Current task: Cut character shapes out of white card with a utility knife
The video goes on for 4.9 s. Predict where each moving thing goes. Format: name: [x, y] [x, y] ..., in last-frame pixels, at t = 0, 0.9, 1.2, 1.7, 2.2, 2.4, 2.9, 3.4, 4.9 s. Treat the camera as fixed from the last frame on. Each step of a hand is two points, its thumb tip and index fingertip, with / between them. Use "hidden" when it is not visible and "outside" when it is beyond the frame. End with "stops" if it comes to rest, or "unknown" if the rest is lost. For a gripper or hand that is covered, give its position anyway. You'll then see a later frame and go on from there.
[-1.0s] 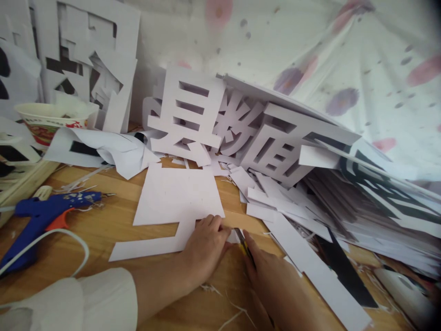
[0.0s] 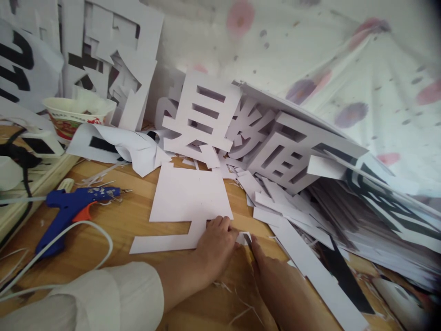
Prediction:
white card cutout with T-shaped arm: [192, 201] [192, 201] [192, 201] [192, 201] [192, 201] [192, 201] [187, 195] [186, 191] [216, 199]
yellow and black utility knife: [253, 258] [255, 265] [257, 254] [254, 253] [253, 258] [255, 266] [271, 269] hidden [282, 262]
left hand: [237, 243]/[236, 240] [237, 243]/[236, 240] [237, 242]/[238, 239] [236, 242]/[237, 240] [237, 243]/[236, 241] [235, 240]/[235, 238] [230, 239]/[234, 220] [226, 231]/[235, 219] [226, 239]/[210, 240]

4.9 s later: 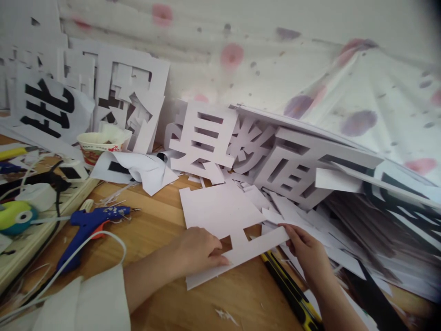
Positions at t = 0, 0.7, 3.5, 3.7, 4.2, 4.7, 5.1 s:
white card cutout with T-shaped arm: [220, 216] [221, 216] [176, 217] [171, 217] stops
yellow and black utility knife: [289, 290] [289, 290] [305, 242] [301, 224] [281, 239] [284, 240] [284, 242]
left hand: [229, 261]/[213, 261] [230, 257]/[243, 247] [263, 215]/[259, 195] [267, 223]/[264, 200] [269, 227]/[266, 212] [273, 232]/[264, 219] [272, 229]/[264, 219]
right hand: [284, 225]/[278, 225] [281, 225]/[281, 216] [274, 226]/[277, 228] [275, 220]/[275, 218] [265, 230]/[267, 232] [269, 231]/[265, 226] [267, 231]/[267, 232]

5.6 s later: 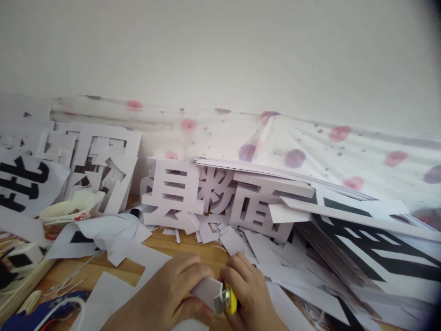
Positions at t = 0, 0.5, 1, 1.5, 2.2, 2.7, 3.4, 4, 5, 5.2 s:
yellow and black utility knife: [229, 300] [232, 289] [240, 273] [237, 303] [233, 292] [233, 294] [233, 297] stops
left hand: [216, 310]/[210, 287] [217, 316]/[212, 291] [202, 296]/[216, 271] [198, 296]/[214, 277] [203, 300]/[217, 280] [201, 299]/[218, 279] [199, 295]/[215, 278] [203, 295]/[217, 278] [201, 292]/[215, 275] [201, 292]/[215, 274]
right hand: [226, 293]/[223, 291] [229, 281]/[226, 280] [230, 275]/[233, 271] [235, 284]/[230, 307] [227, 285]/[226, 303] [227, 290]/[226, 307] [226, 298]/[227, 313] [225, 297]/[229, 312] [225, 294]/[225, 312] [223, 296]/[225, 313]

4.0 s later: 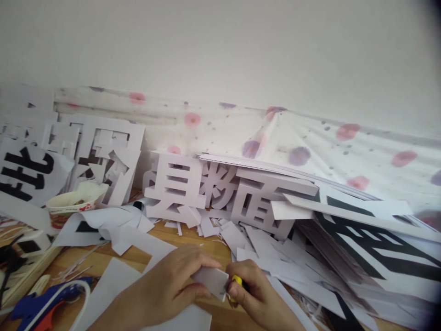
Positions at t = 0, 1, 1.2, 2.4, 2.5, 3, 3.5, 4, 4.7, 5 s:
white card cutout with T-shaped arm: [121, 289] [120, 288] [119, 289] [151, 315] [150, 315] [148, 319] [148, 320] [148, 322] [190, 298] [187, 307]
yellow and black utility knife: [234, 289] [232, 288] [231, 288] [246, 281] [236, 286] [229, 291] [221, 295] [250, 319] stops
left hand: [205, 284]/[220, 269] [203, 282]/[218, 266] [203, 282]/[217, 266] [199, 258]/[211, 244] [198, 256]/[209, 243] [193, 255]/[210, 244] [192, 254]/[210, 243] [192, 255]/[209, 244] [164, 217]/[169, 202] [169, 221]/[174, 208]
right hand: [227, 288]/[230, 301] [227, 284]/[227, 301] [226, 286]/[226, 302] [225, 255]/[230, 254] [221, 263]/[225, 258] [212, 266]/[212, 258] [217, 268]/[216, 278] [204, 274]/[200, 263] [225, 248]/[217, 240] [221, 254]/[211, 247]

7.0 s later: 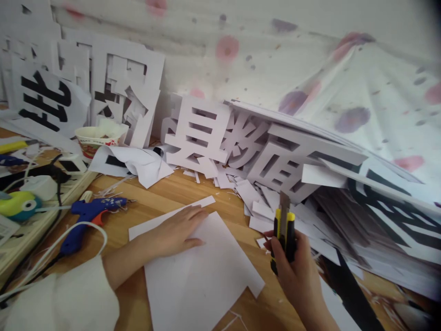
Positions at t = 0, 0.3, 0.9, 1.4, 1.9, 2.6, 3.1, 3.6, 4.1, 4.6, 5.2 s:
yellow and black utility knife: [284, 234] [243, 249] [230, 238] [229, 238] [227, 239] [226, 238] [224, 234] [224, 235] [224, 237] [224, 238] [225, 241]
left hand: [202, 241]/[211, 216] [201, 251]/[205, 223] [196, 222]/[203, 214] unknown
right hand: [269, 238]/[272, 232] [245, 258]/[239, 247] [241, 260]/[225, 229] [251, 273]/[226, 231] [248, 271]/[226, 233] [250, 278]/[224, 231] [233, 253]/[232, 238] unknown

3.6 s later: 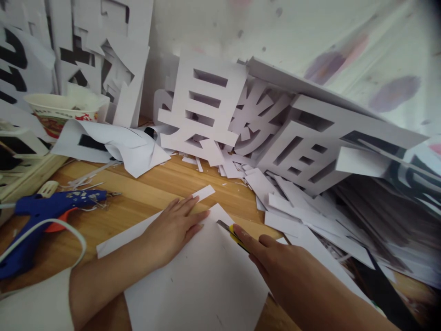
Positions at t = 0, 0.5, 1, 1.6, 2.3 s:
yellow and black utility knife: [243, 244] [244, 245] [247, 249] [249, 254] [252, 257]

